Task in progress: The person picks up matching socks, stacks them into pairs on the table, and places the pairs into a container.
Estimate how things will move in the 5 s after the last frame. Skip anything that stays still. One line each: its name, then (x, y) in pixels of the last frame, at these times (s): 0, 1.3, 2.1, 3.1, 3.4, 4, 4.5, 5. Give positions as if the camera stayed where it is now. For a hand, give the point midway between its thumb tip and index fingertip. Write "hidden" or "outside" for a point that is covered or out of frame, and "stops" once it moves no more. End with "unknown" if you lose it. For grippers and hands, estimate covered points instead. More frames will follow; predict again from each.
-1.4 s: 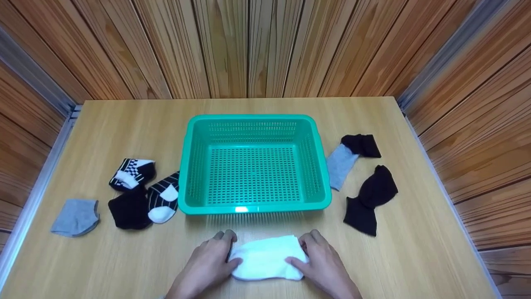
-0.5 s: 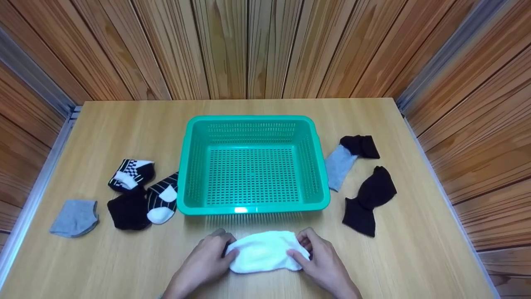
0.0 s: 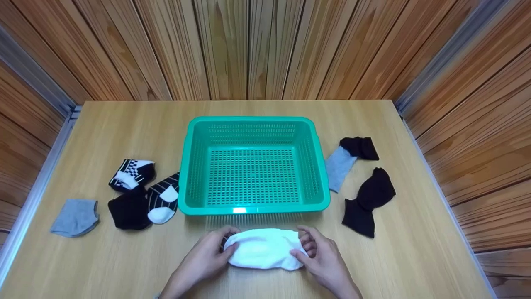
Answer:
pair of white socks: (265, 248) (268, 222) (266, 190) (258, 165) (254, 162) (249, 167) stops
left hand: (245, 242) (242, 214) (240, 183) (233, 164) (232, 162) (227, 162) (231, 163) (232, 163)
right hand: (296, 242) (304, 214) (303, 183) (287, 157) (282, 155) (274, 162) (277, 164) (280, 165)

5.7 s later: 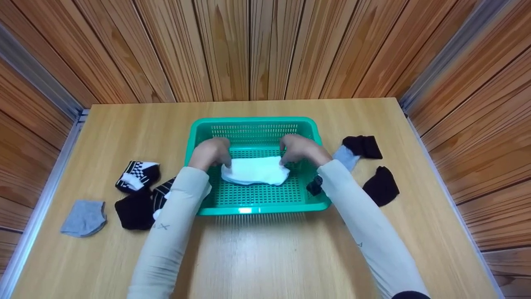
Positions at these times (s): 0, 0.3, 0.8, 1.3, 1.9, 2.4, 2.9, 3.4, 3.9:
black sock with white stripes: (160, 195) (160, 195) (160, 195) (160, 195) (160, 195) (160, 195) (160, 195) (173, 197) (175, 198)
left hand: (233, 160) (232, 158) (230, 140) (210, 149) (179, 153) (174, 172) (173, 183) (180, 186) (181, 188)
right hand: (283, 157) (285, 151) (294, 141) (310, 146) (311, 148) (311, 149) (312, 151) (310, 152) (308, 153)

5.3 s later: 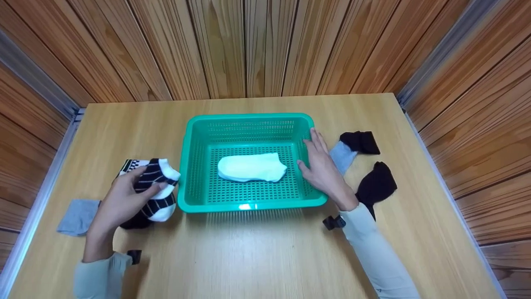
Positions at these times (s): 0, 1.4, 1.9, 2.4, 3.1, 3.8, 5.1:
black sock with white stripes: (158, 188) (221, 224) (245, 243) (248, 244) (251, 241) (255, 252) (255, 246)
left hand: (162, 174) (233, 221) (255, 233) (254, 225) (260, 231) (263, 241) (237, 231)
right hand: (304, 151) (306, 149) (308, 147) (322, 154) (262, 240) (266, 273) (286, 246)

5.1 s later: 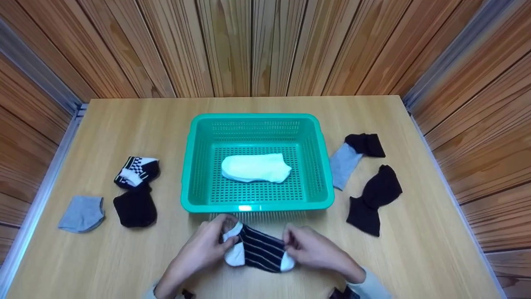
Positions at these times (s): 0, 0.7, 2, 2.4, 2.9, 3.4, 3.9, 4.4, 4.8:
left hand: (241, 232) (241, 252) (241, 250) (241, 246) (233, 230) (199, 190) (165, 168) (145, 156) (146, 160)
right hand: (290, 249) (288, 252) (296, 236) (307, 223) (324, 190) (319, 167) (313, 152) (319, 147) (320, 147)

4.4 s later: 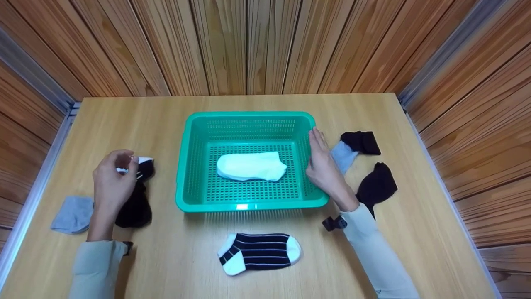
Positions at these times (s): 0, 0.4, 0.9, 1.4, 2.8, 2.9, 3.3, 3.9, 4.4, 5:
black and white checkered sock: (138, 168) (136, 167) (137, 166) (138, 167) (132, 157) (133, 157) (141, 164) (155, 183) (181, 207) (209, 225)
left hand: (139, 155) (140, 159) (140, 161) (140, 164) (135, 152) (136, 152) (143, 161) (160, 180) (189, 204) (217, 223)

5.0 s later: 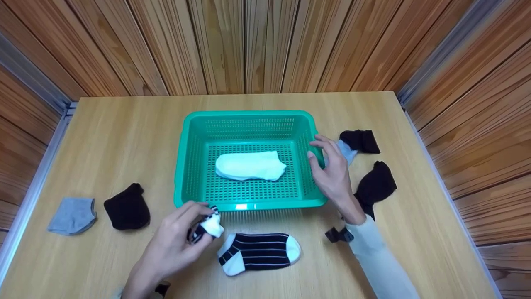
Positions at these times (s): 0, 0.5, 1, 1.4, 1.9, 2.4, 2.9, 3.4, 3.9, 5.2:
black and white checkered sock: (207, 226) (229, 240) (250, 248) (252, 245) (249, 250) (252, 247) (256, 247) (271, 249) (272, 248) (256, 251)
left hand: (216, 223) (237, 238) (255, 246) (263, 242) (252, 236) (258, 234) (254, 236) (250, 235) (250, 239) (267, 242)
right hand: (313, 149) (295, 199) (262, 242) (264, 239) (268, 235) (254, 254) (273, 238) (296, 230) (299, 229) (276, 243)

